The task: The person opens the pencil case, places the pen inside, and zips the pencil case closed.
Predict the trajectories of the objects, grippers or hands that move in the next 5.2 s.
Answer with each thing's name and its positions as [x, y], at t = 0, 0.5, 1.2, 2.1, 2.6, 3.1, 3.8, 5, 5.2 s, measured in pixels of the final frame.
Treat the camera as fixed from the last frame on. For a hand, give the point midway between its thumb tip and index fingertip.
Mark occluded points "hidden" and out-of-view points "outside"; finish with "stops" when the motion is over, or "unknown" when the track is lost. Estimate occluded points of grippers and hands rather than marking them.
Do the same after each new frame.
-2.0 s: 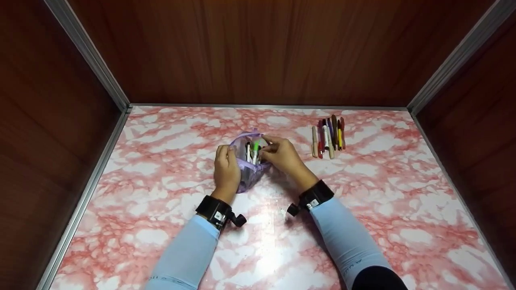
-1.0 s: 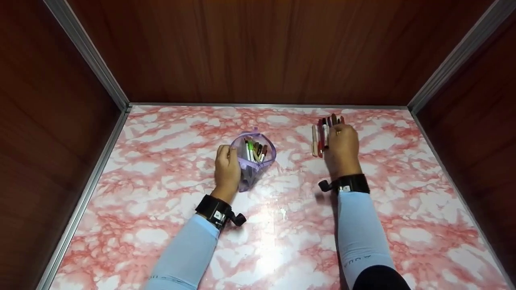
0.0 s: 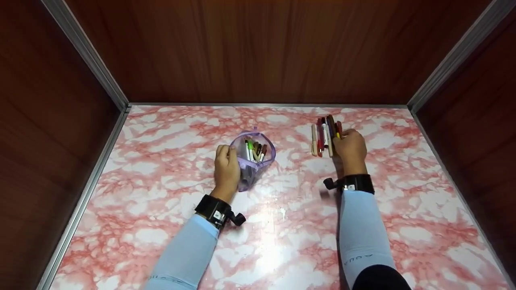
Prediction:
red-capped pen: [340, 127] [340, 130] [347, 125] [304, 129] [270, 141] [262, 152] stops
right hand: [342, 135] [342, 136] [346, 126] [316, 115] [274, 136] [274, 139] [327, 127] [340, 133] [340, 136]

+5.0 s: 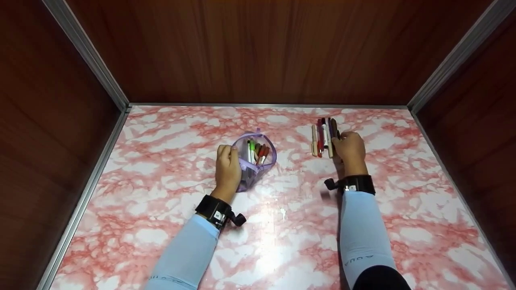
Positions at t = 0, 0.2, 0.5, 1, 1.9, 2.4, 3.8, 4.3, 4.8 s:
yellow and black pen: [339, 136] [339, 138] [344, 135] [337, 131] [275, 140] [257, 155] stops
right hand: [340, 134] [340, 137] [345, 133] [349, 116] [289, 125] [268, 141] [343, 129] [343, 130] [342, 134]

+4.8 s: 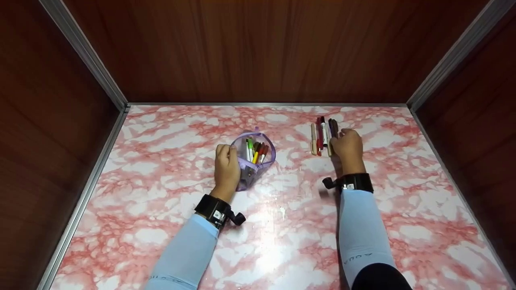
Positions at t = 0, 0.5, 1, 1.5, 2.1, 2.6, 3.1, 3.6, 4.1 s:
brown pen: [335, 128] [338, 128] [338, 123] [332, 121] [299, 127] [268, 140] [259, 149] stops
right hand: [341, 132] [344, 130] [347, 117] [342, 113] [308, 117] [275, 131] [265, 142] [292, 133] [332, 126]

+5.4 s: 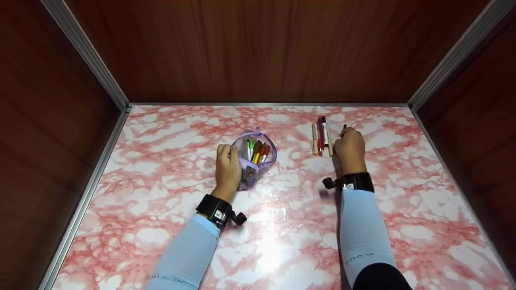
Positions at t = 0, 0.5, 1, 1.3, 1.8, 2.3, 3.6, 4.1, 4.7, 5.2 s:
dark purple pen: [343, 130] [328, 129] [289, 145] [279, 154] [256, 147] stops
beige pen: [330, 141] [330, 141] [330, 141] [330, 141] [330, 141] [330, 141] [330, 141] [330, 136] [310, 139] [276, 153]
right hand: [344, 135] [328, 125] [293, 140] [281, 148] [261, 143] [264, 139] [334, 131] [332, 137] [314, 124] [277, 142]

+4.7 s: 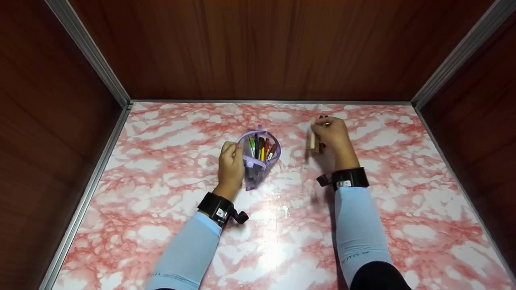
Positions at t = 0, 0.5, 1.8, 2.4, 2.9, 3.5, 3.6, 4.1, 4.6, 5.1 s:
beige pen: [313, 137] [278, 152] [252, 151] [250, 150] [250, 150] [250, 150] [250, 150] [250, 150] [250, 150] hidden
right hand: [316, 122] [279, 140] [256, 150] [284, 131] [322, 121] [336, 127] [335, 128] [333, 130] [334, 129] [330, 128]

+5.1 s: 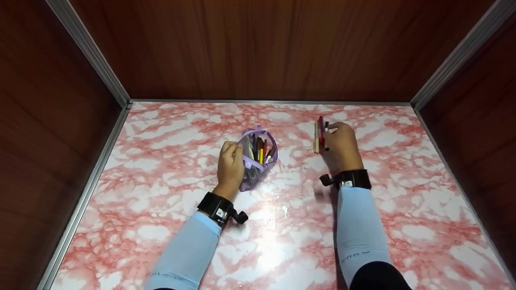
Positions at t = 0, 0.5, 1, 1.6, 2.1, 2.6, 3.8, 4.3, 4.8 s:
white marker with black cap: [327, 135] [287, 147] [271, 150] [260, 148] stops
dark pink pen: [322, 131] [322, 131] [322, 131] [322, 131] [322, 131] [322, 131] [321, 128] [299, 137] [278, 149]
right hand: [329, 128] [290, 141] [274, 144] [269, 142] [301, 129] [323, 127] [325, 129] [303, 135] [281, 144]

